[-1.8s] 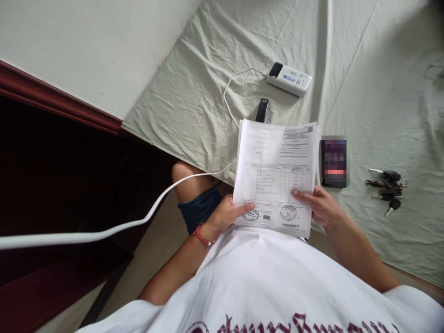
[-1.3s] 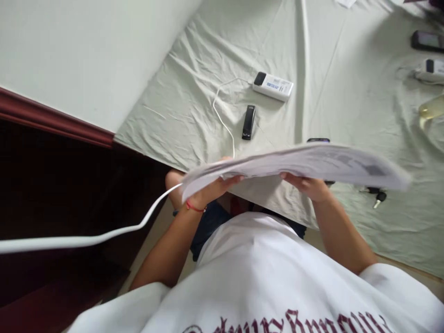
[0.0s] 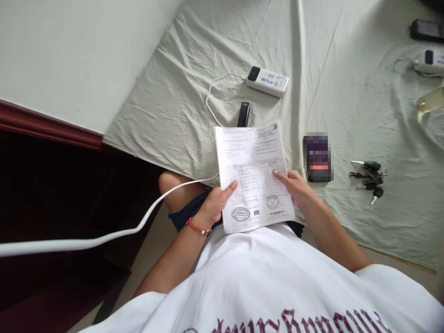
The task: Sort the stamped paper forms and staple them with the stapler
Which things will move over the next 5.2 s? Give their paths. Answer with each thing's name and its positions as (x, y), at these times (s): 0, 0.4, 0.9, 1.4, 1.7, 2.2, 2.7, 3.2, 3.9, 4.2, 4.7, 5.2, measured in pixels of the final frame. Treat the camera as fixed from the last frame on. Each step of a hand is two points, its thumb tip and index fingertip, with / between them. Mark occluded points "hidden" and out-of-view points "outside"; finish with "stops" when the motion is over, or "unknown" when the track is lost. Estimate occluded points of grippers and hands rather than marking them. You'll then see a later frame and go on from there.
stack of stamped paper forms: (254, 179) (258, 182) (258, 181) (260, 177) (262, 175) (263, 183) (267, 185) (272, 192) (272, 190) (270, 188) (267, 180) (266, 177)
black stapler: (243, 115) (243, 115) (243, 115) (243, 115) (243, 115) (243, 115) (243, 115) (243, 115) (243, 115) (243, 115) (243, 115) (241, 126)
left hand: (241, 181)/(244, 180) (237, 179)/(242, 182) (230, 175)/(239, 177) (229, 175)/(235, 178) (235, 175)/(236, 178) (239, 174)/(237, 176) (244, 175)/(244, 180) (250, 172)/(256, 177) (247, 169)/(252, 176) (245, 167)/(248, 175) (245, 173)/(242, 181) (243, 169)/(242, 178)
right hand: (272, 171)/(268, 176) (275, 169)/(272, 172) (276, 167)/(274, 170) (278, 165)/(275, 167) (280, 164)/(275, 163) (282, 166)/(278, 164) (286, 161)/(285, 154) (259, 142)/(255, 142) (250, 138)/(249, 145) (247, 137)/(246, 142) (250, 127)/(248, 132) (228, 107)/(234, 101)

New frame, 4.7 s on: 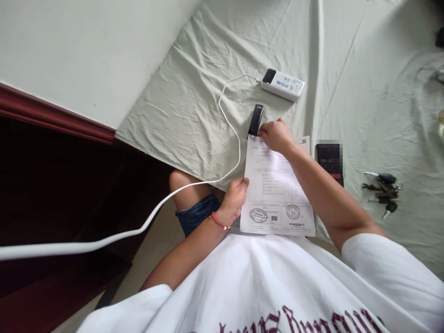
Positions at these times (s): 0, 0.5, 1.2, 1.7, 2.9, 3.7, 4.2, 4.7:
stack of stamped paper forms: (277, 186) (277, 183) (277, 186) (276, 189) (271, 178) (270, 170) stops
black stapler: (256, 119) (254, 130) (253, 136) (251, 139) (265, 115) stops
left hand: (255, 177)/(251, 185) (254, 174)/(252, 182) (255, 176)/(252, 183) (265, 197)/(262, 195) (253, 202)/(250, 199) (246, 194)/(245, 191) (237, 177)/(233, 174) (235, 177)/(232, 176)
right hand: (262, 131)/(259, 135) (241, 109)/(247, 103) (248, 119)/(247, 107) (251, 122)/(246, 108) (298, 132)/(293, 126) (289, 142)/(287, 141) (291, 139)/(294, 139) (291, 138)/(290, 142)

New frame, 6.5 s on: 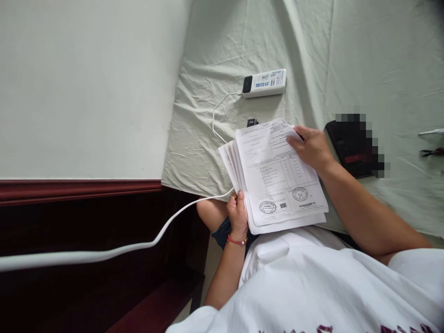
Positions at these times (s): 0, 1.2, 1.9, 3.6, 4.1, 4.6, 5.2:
stack of stamped paper forms: (279, 176) (276, 175) (277, 176) (275, 147) (375, 115) (317, 147) (271, 172)
right hand: (290, 138)/(289, 142) (286, 139)/(292, 114) (287, 139)/(288, 129) (292, 135)/(294, 128) (301, 124)/(285, 133) unknown

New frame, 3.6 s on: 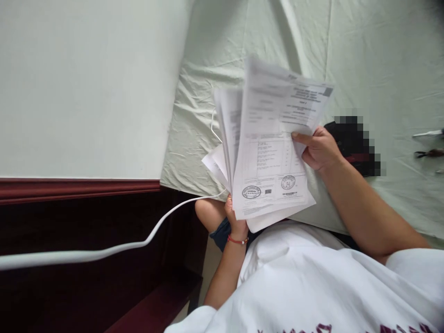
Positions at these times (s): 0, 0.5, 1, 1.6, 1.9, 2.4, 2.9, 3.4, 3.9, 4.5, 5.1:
stack of stamped paper forms: (274, 148) (369, 117) (314, 147) (270, 172) (270, 170) (274, 158) (278, 157) (278, 164) (280, 163) (292, 172) (275, 165)
printed text sheet: hidden hidden hidden hidden hidden (224, 166) (215, 189) (194, 193) (209, 209) (222, 199) (235, 213)
left hand: (236, 191)/(240, 190) (235, 192)/(241, 195) (236, 191)/(240, 195) (235, 192)/(239, 188) (232, 192)/(238, 188) (232, 190)/(238, 187) (201, 204)/(207, 202) (164, 219)/(170, 213) (187, 206)/(191, 205) (201, 208)/(205, 209) (223, 204)/(213, 206)
right hand: (290, 136)/(292, 129) (299, 125)/(283, 134) unknown

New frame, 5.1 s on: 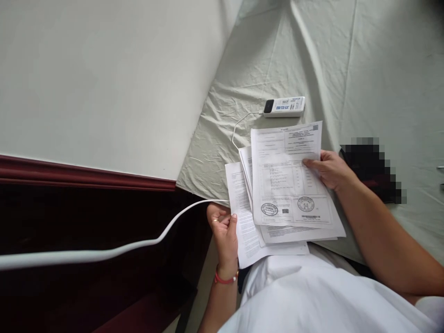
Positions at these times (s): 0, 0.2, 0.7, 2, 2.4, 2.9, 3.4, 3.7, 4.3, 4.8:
stack of stamped paper forms: (290, 180) (288, 185) (274, 196) (276, 197) (281, 194) (280, 197) (274, 206) (273, 213) (282, 200) (283, 202)
left hand: (237, 212)/(226, 212) (237, 213)/(230, 215) (244, 212)/(239, 208) (242, 212)/(242, 209) (236, 210)/(235, 204) (233, 211)/(225, 206) (232, 213)/(219, 205) (226, 216)/(225, 208) (229, 216)/(228, 207) (233, 215)/(229, 211)
right hand: (302, 161)/(301, 156) (297, 164)/(295, 160) (285, 172)/(282, 167) (288, 166)/(285, 165) (313, 148)/(311, 142) (312, 148)/(306, 142) (294, 160)/(292, 158) (285, 168)/(284, 166) (305, 153)/(306, 146) (299, 154)/(299, 148)

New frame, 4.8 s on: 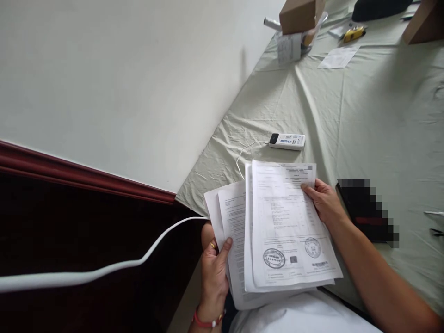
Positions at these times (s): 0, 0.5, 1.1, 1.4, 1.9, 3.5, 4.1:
stack of stamped paper forms: (283, 229) (279, 230) (277, 233) (278, 229) (283, 227) (275, 227) (277, 220)
left hand: (232, 237)/(228, 233) (234, 236)/(233, 230) (240, 235)/(238, 226) (238, 234)/(235, 226) (236, 234)/(234, 228) (241, 226)/(237, 222) (251, 223)/(231, 208)
right hand: (300, 184)/(300, 179) (293, 189)/(292, 186) (289, 193)/(287, 191) (297, 187)/(298, 190) (303, 184)/(306, 187) unknown

